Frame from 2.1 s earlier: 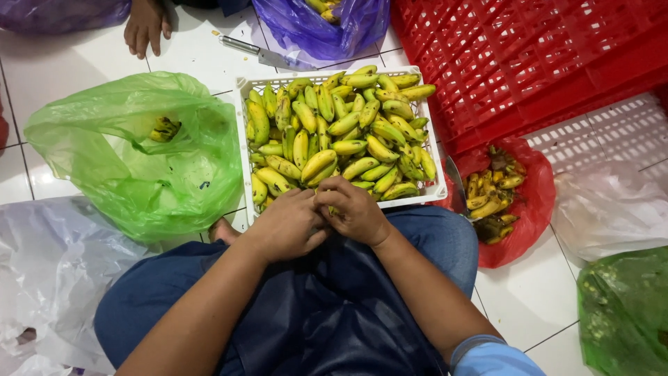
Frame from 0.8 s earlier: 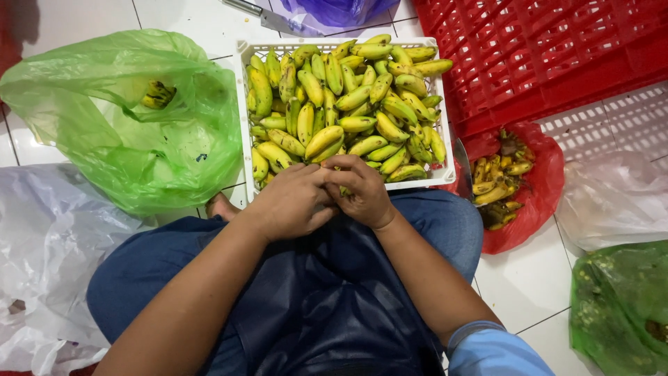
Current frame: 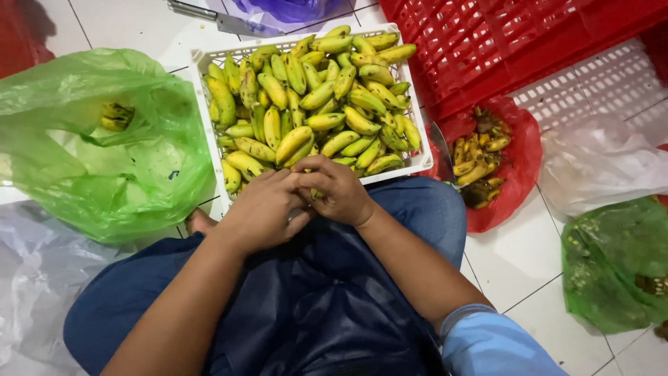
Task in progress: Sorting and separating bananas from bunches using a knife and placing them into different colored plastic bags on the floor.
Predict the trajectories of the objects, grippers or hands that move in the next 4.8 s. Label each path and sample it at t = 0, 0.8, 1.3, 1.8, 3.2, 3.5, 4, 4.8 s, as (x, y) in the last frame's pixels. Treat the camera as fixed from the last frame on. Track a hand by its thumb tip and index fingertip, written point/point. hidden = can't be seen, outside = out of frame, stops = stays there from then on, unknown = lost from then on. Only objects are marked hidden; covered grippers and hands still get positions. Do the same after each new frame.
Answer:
small green-yellow banana: (315, 193) (308, 175) (311, 176) (309, 179) (312, 176) (316, 185) (318, 191) (317, 194)
right hand: (299, 184)/(291, 180) (300, 189)/(288, 182) (304, 191)/(293, 185) (302, 189)/(292, 189) (308, 192)/(303, 187) (309, 193)/(302, 183) (308, 191)/(302, 184) (311, 195)/(309, 189)

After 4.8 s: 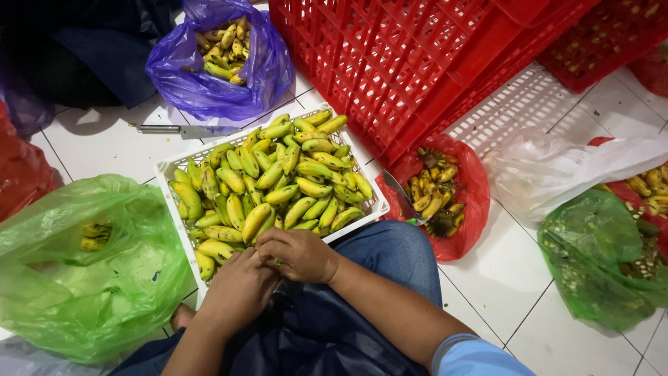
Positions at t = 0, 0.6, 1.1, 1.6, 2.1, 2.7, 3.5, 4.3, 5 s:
small green-yellow banana: (278, 259) (279, 258) (278, 261) (272, 262) (272, 261) (272, 263) (272, 262) (271, 264) (269, 239)
left hand: (277, 280)/(273, 277) (274, 282)/(273, 275) (275, 282)/(272, 277) (272, 282)/(269, 278) (273, 283)/(261, 280) (269, 282)/(259, 279) (271, 282)/(258, 285) (271, 284)/(258, 286) (275, 282)/(270, 275)
right hand: (270, 262)/(265, 257) (263, 261)/(258, 253) (263, 261)/(259, 256) (263, 264)/(250, 259) (253, 259)/(250, 258) (253, 261)/(245, 260) (252, 262)/(254, 257) (253, 261)/(249, 260) (277, 236)/(258, 220)

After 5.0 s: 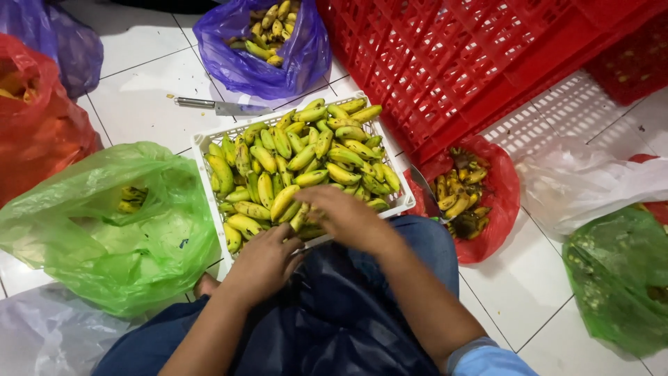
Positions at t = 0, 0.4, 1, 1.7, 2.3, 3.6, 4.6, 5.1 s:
small green-yellow banana: (303, 215) (633, 206) outside outside (607, 112) (350, 181) (392, 147) (388, 140)
left hand: (300, 259)/(295, 252) (302, 257)/(302, 246) (310, 252)/(313, 239) (302, 258)/(304, 247) (311, 259)/(313, 247) (303, 251)/(299, 242) (282, 234)/(292, 225) (286, 236)/(284, 234)
right hand: (310, 214)/(295, 196) (562, 134)/(616, 88) outside outside (587, 73)/outside (327, 185)/(339, 185) (390, 157)/(393, 127) (384, 151)/(397, 128)

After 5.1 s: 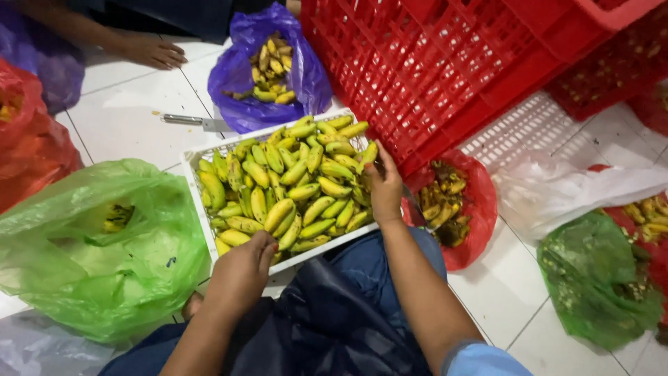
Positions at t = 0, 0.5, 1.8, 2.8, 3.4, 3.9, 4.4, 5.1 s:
green-handled knife: (412, 209) (412, 209) (412, 209) (420, 193) (336, 251) (275, 247) (287, 237) (375, 260)
small green-yellow banana: (368, 156) (366, 159) (379, 180) hidden hidden hidden hidden hidden
small yellow banana: hidden hidden (283, 242) (269, 229) (254, 227) (258, 246) (285, 247) (343, 248)
left hand: (272, 251)/(270, 250) (266, 251)/(273, 250) (286, 251)/(283, 240) (272, 241)/(266, 226) (259, 235)/(247, 224) (270, 245)/(257, 241) (293, 257)/(283, 245) (342, 262)/(340, 244)
right hand: (366, 166)/(377, 144) (370, 163)/(374, 147) (383, 183)/(379, 179) (424, 192)/(425, 190) (316, 220)/(306, 196) (271, 259)/(266, 217) (290, 252)/(289, 228) (358, 244)/(352, 236)

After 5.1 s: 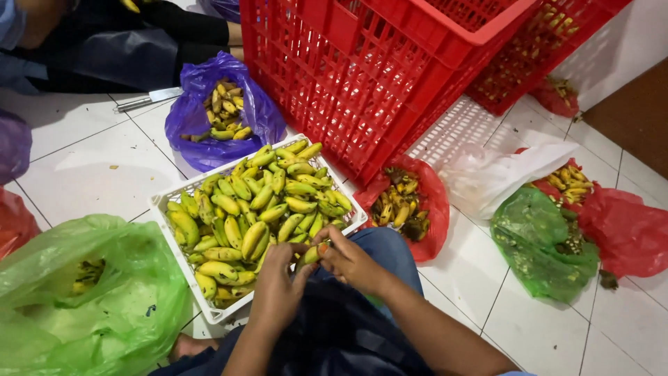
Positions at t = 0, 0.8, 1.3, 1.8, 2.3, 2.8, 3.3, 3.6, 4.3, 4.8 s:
green-handled knife: (339, 261) (342, 251) (401, 238) (402, 212) (324, 241) (319, 241) (327, 238) (328, 237) (346, 233) (397, 183)
small yellow banana: (309, 256) (317, 250) (281, 241) (290, 245) (295, 246) (296, 247) (299, 248) (297, 249) (299, 254) (300, 253)
banana peel: hidden hidden hidden hidden hidden hidden hidden (306, 246) (314, 247) (387, 198)
left hand: (310, 269)/(306, 253) (318, 263)/(314, 245) (282, 247)/(276, 236) (290, 250)/(285, 230) (299, 252)/(291, 236) (300, 252)/(294, 238) (291, 252)/(296, 239) (296, 250)/(292, 242) (300, 253)/(299, 235) (295, 253)/(295, 232)
right hand: (321, 249)/(315, 244) (341, 229)/(329, 245) (398, 210)/(388, 216) (383, 199)/(386, 198) (309, 251)/(307, 246) (307, 250)/(310, 248) (310, 248)/(312, 244) (313, 248)/(313, 241) (326, 242)/(326, 238) (404, 205)/(405, 197)

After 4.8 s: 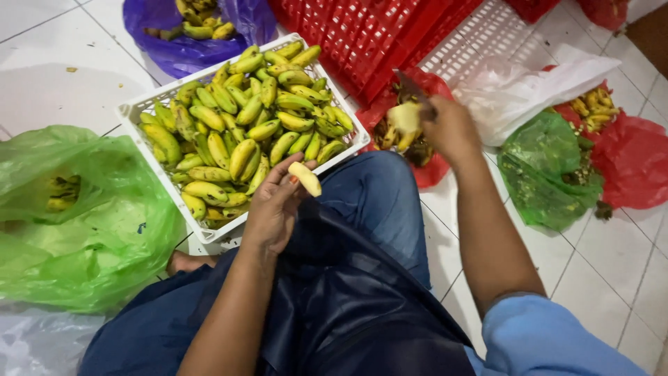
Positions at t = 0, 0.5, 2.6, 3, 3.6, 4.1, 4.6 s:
green-handled knife: (422, 99) (420, 110) (317, 145) (319, 150) (320, 139) stops
small yellow banana: (305, 179) (301, 177) hidden hidden (357, 182) hidden hidden
banana peel: (405, 117) (394, 133) (394, 133) (394, 133) (394, 133) (394, 133) hidden
right hand: (425, 127)/(427, 117) (420, 126)/(418, 111) (303, 157)/(301, 132) (325, 145)/(323, 129) (361, 154)/(340, 166) (441, 110)/(438, 106) (403, 132)/(404, 122)

